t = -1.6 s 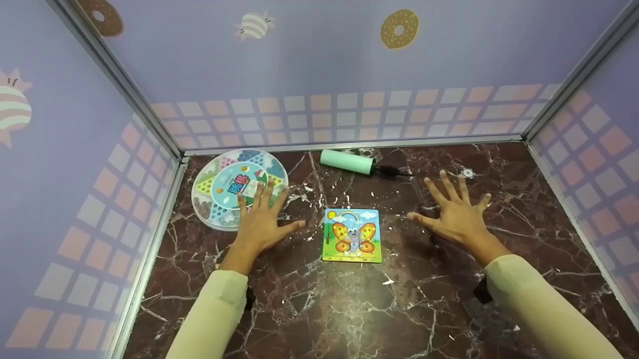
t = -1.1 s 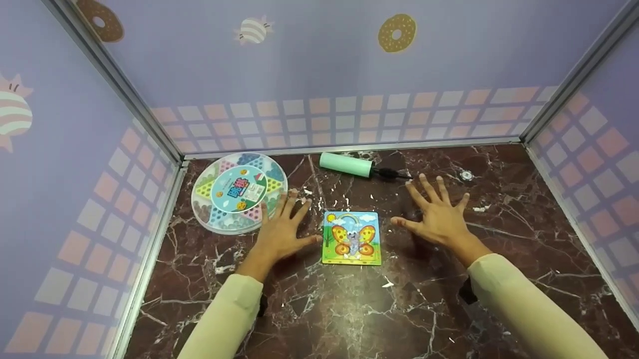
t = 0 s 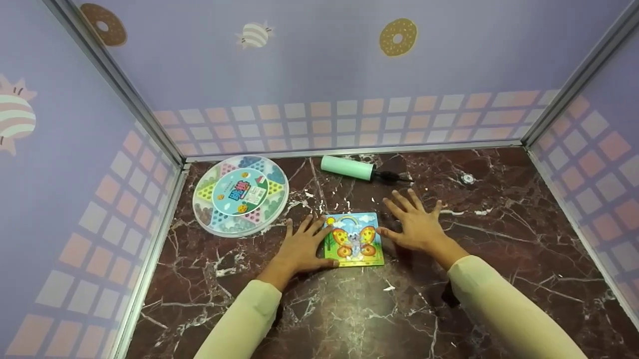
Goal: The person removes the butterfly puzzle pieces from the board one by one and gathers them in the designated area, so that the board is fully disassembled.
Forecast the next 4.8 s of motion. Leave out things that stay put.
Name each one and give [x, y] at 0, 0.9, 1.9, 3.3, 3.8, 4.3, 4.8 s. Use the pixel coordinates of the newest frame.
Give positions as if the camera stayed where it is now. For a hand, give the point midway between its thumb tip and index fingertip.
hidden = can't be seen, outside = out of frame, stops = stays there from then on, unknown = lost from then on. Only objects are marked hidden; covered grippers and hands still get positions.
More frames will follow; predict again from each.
right hand: [377, 209] [351, 225] [333, 222] [330, 220] [326, 221] [323, 221] [324, 226]

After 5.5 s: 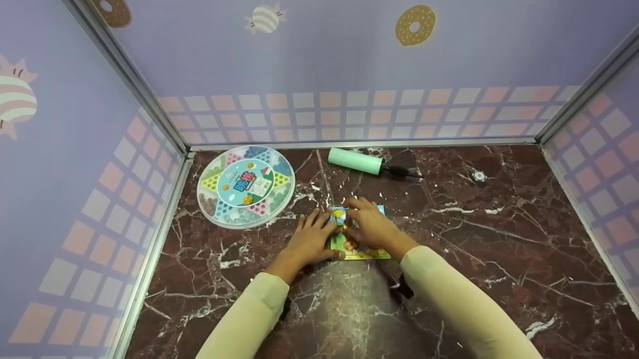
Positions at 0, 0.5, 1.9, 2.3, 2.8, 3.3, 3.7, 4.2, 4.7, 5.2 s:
jigsaw piece with yellow sun: [340, 216] [358, 213] [402, 210] stops
right hand: [341, 224] [358, 221] [397, 213] [399, 214] [399, 214] [399, 214] [395, 212] [376, 210] [362, 215] [356, 216]

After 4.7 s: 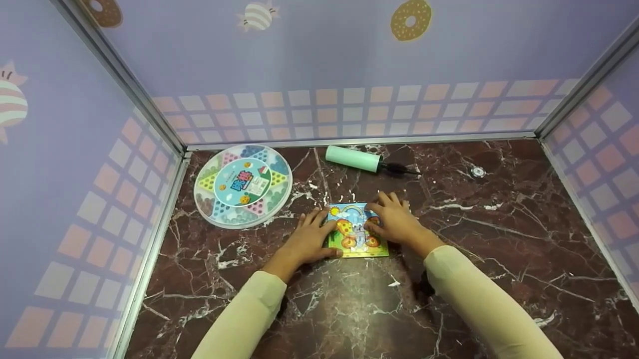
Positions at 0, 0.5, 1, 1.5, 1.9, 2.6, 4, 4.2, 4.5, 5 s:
right hand: [360, 213] [354, 214] [347, 212] stops

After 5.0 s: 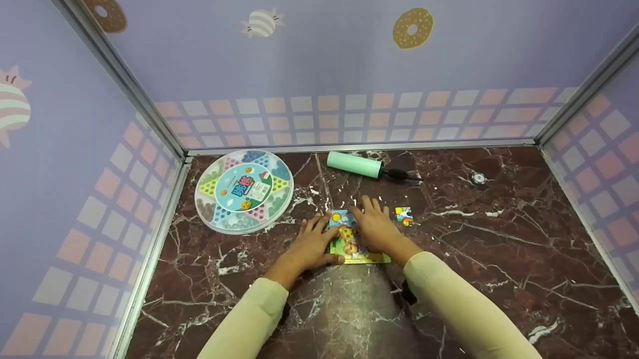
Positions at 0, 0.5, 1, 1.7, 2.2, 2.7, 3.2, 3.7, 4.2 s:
blue jigsaw piece with rainbow: [351, 217] [354, 217] [357, 217] [370, 217] [383, 215] [394, 213] [410, 212] [422, 212] [423, 213]
right hand: [347, 214] [349, 213] [354, 213] [365, 212] [377, 211] [389, 208] [403, 207] [416, 208] [417, 208]

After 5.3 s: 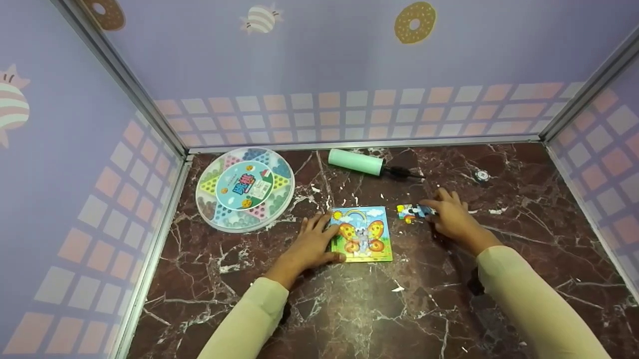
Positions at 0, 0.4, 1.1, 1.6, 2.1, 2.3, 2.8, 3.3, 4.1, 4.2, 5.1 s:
right hand: [418, 205] [418, 205] [415, 204] [400, 206] [383, 211] [378, 213] [372, 213] stops

